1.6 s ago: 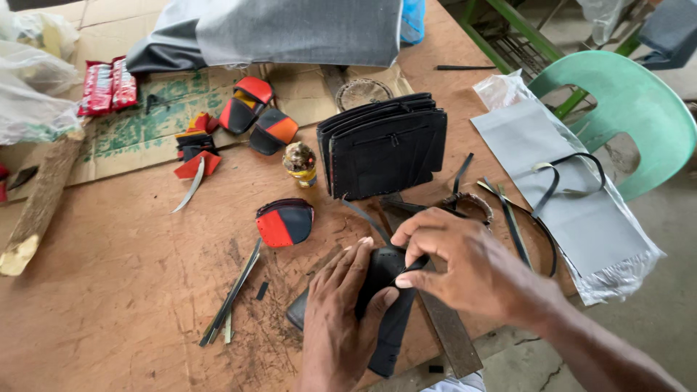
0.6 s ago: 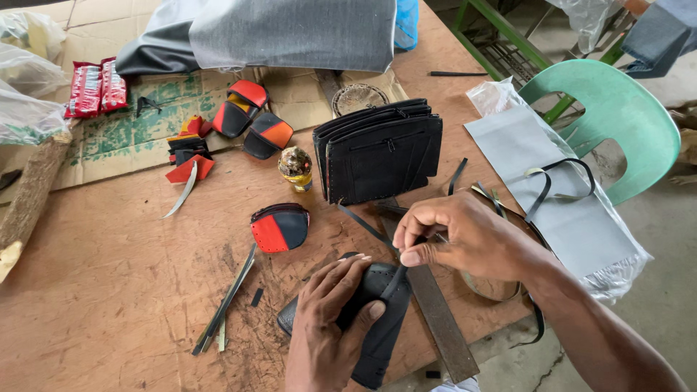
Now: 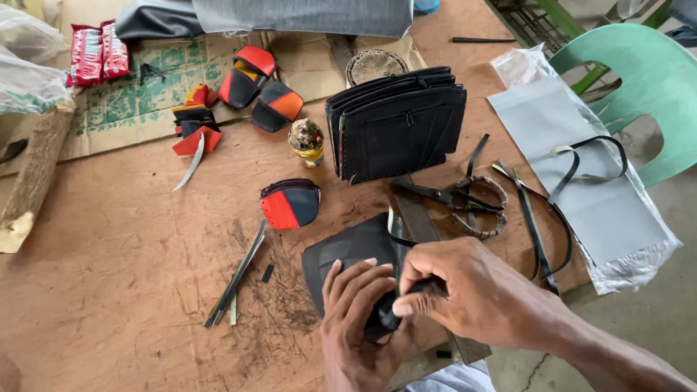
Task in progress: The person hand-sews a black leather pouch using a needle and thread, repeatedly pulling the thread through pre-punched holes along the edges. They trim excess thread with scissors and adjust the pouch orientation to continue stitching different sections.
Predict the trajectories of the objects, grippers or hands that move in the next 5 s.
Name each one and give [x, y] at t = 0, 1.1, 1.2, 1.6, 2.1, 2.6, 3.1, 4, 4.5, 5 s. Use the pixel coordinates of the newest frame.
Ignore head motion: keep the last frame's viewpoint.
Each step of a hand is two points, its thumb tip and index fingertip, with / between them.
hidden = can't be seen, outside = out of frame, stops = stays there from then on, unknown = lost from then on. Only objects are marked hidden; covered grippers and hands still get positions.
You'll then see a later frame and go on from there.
black leather pouch being laced: [354, 267] [362, 278] [359, 276] [350, 278] [354, 278] [357, 290] [352, 285] [358, 315] stops
thin black leather lace: [403, 242] [377, 338] [372, 339] [368, 303] [380, 288] [396, 259] [390, 256] [393, 277] [396, 261] [397, 261]
left hand: [415, 315]/[391, 276] [367, 363]/[365, 315] [361, 363]/[361, 315] [347, 355]/[346, 319] [349, 334]/[342, 282] [347, 338]/[338, 294] [343, 340]/[360, 323] [366, 331]/[340, 263] stops
right hand: [400, 315]/[413, 291] [386, 321]/[359, 315] [380, 322]/[360, 319] [373, 317]/[397, 299] [369, 307]/[385, 291] [381, 277]/[399, 265] [374, 274]/[391, 263] [375, 304]/[395, 287] [382, 280]/[394, 268] [381, 280]/[394, 270]

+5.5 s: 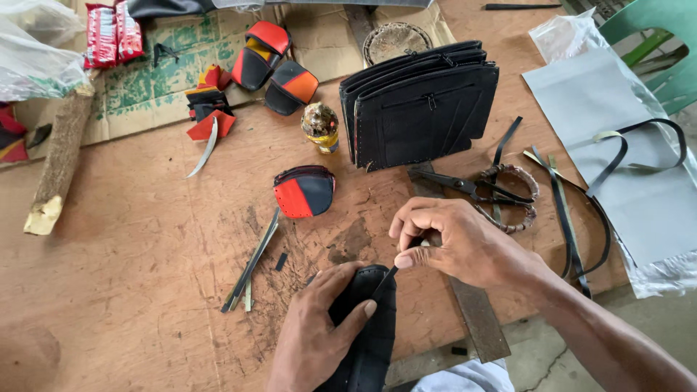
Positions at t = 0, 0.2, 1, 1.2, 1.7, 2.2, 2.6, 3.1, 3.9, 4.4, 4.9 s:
black leather pouch being laced: [363, 327] [365, 324] [415, 257] [406, 262] [402, 276] [399, 276] [406, 278] [406, 289] [403, 299] [399, 310] [395, 315]
thin black leather lace: [392, 272] [392, 267] [426, 301] [434, 298] [406, 353] [410, 352] [421, 351] [464, 283] [453, 301] [449, 277] [424, 279]
left hand: [371, 304]/[357, 263] [370, 306]/[361, 266] [421, 386]/[399, 275] [421, 328]/[394, 277] [416, 354]/[390, 302] [421, 377]/[397, 310] [403, 360]/[392, 313] [402, 358]/[390, 315] [397, 357]/[379, 325] [384, 338]/[351, 328] [377, 339]/[347, 333]
right hand: [397, 267]/[408, 251] [392, 260]/[404, 249] [408, 325]/[418, 312] [411, 324]/[427, 300] [422, 359]/[461, 363] [422, 342]/[407, 324] [435, 358]/[460, 335] [439, 308]/[450, 299] [426, 329]/[439, 312] [447, 292]/[451, 288] [431, 282]/[433, 281]

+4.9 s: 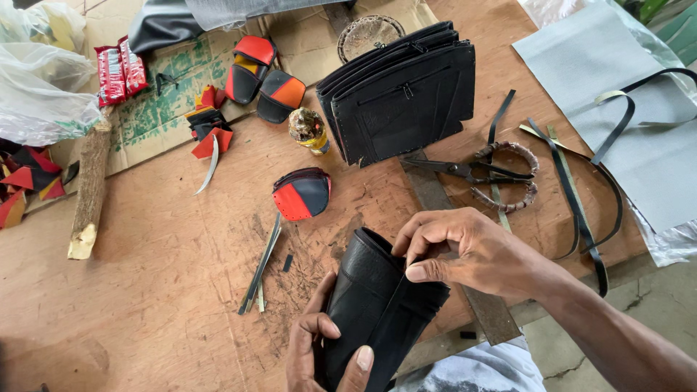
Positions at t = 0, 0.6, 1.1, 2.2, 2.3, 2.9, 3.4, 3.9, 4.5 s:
black leather pouch being laced: [379, 310] [374, 329] [363, 303] [366, 248] [367, 249] [394, 236] [398, 237] [398, 241] [393, 243]
scissors with wrapped handle: [474, 171] [474, 171] [474, 171] [489, 171] [500, 160] [491, 323] [477, 340] [478, 337] [474, 334]
thin black leather lace: [404, 274] hidden hidden hidden hidden [386, 286] [392, 295] [394, 298] hidden
left hand: [364, 335]/[338, 330] [323, 311]/[316, 292] [385, 319]/[374, 284] [344, 282]/[344, 268] [338, 285]/[342, 270] [386, 281]/[378, 254] [389, 286]/[384, 263] [378, 299]/[384, 279] [383, 298]/[382, 273]
right hand: [409, 276]/[415, 276] [383, 314]/[378, 314] [400, 339]/[399, 324] [525, 179]/[513, 156] [524, 182]/[527, 169] [511, 346]/[513, 340] [498, 353]/[498, 354] [499, 346]/[495, 355] [526, 341]/[506, 355]

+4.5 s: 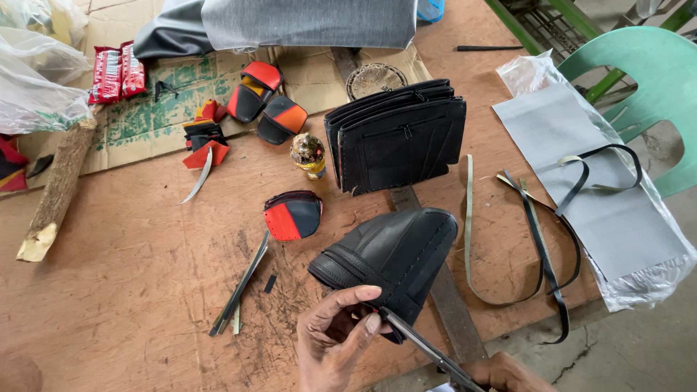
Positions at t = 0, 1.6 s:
black leather pouch being laced: [387, 267] [403, 262]
scissors with wrapped handle: [446, 367] [466, 232]
left hand: [374, 319]/[374, 295] [400, 363]/[404, 328]
right hand: [496, 374]/[475, 390] [417, 300]/[412, 278]

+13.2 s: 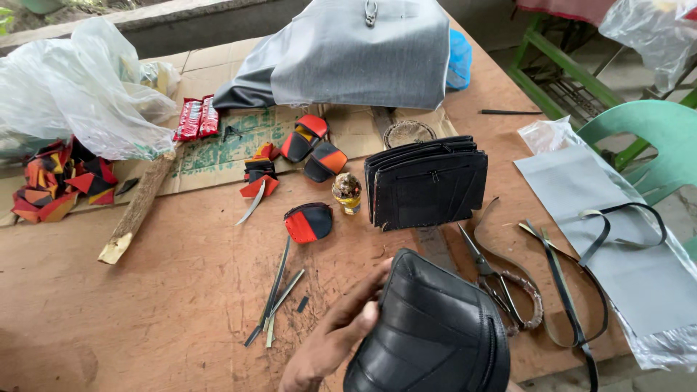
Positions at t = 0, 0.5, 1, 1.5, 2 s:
black leather pouch being laced: [430, 327] [427, 319] [437, 317] [417, 314] [363, 289]
left hand: [374, 312]/[385, 279] [404, 303]/[370, 241] [374, 292]/[380, 263] [366, 302]/[379, 281] [347, 318]/[336, 284]

